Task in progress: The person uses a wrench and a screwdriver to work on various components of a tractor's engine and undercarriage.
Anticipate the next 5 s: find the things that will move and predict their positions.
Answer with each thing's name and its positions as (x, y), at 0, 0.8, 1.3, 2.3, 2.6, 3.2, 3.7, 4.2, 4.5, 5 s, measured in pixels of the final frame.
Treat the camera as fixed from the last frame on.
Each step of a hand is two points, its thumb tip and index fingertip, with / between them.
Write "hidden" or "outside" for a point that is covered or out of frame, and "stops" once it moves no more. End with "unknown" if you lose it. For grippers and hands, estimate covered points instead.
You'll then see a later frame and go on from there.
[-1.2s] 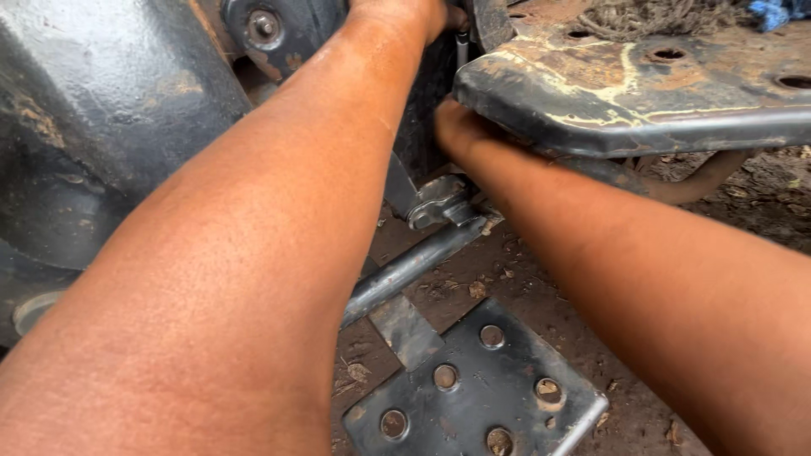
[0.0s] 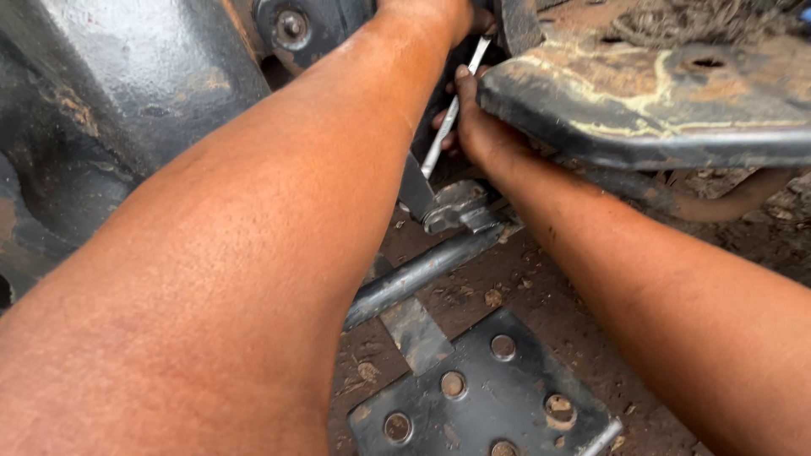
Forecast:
silver combination wrench: (454, 108) (478, 116) (475, 129) (475, 116) (471, 126) (477, 113) (477, 116) (477, 115) (473, 125) (474, 123)
left hand: (492, 21)/(470, 8) (484, 29)/outside (485, 37)/outside (490, 35)/outside (489, 36)/outside (489, 28)/outside (491, 27)/outside (480, 21)/outside (484, 27)/outside (483, 34)/outside
right hand: (462, 69)/(452, 105) (477, 75)/(473, 89) (472, 94)/(459, 112) (474, 88)/(471, 100) (466, 98)/(456, 124) (466, 88)/(483, 98) (466, 94)/(482, 104) (465, 93)/(458, 136) (463, 96)/(454, 119) (456, 105)/(442, 124)

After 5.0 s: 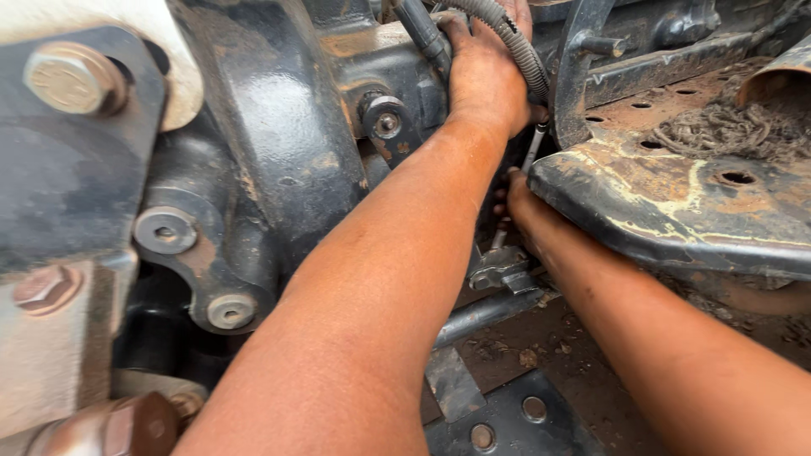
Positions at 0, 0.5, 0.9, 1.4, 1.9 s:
right hand: (506, 166)/(490, 181) (505, 161)/(484, 178) (517, 157)/(503, 176) (503, 155)/(496, 169) (512, 157)/(505, 169)

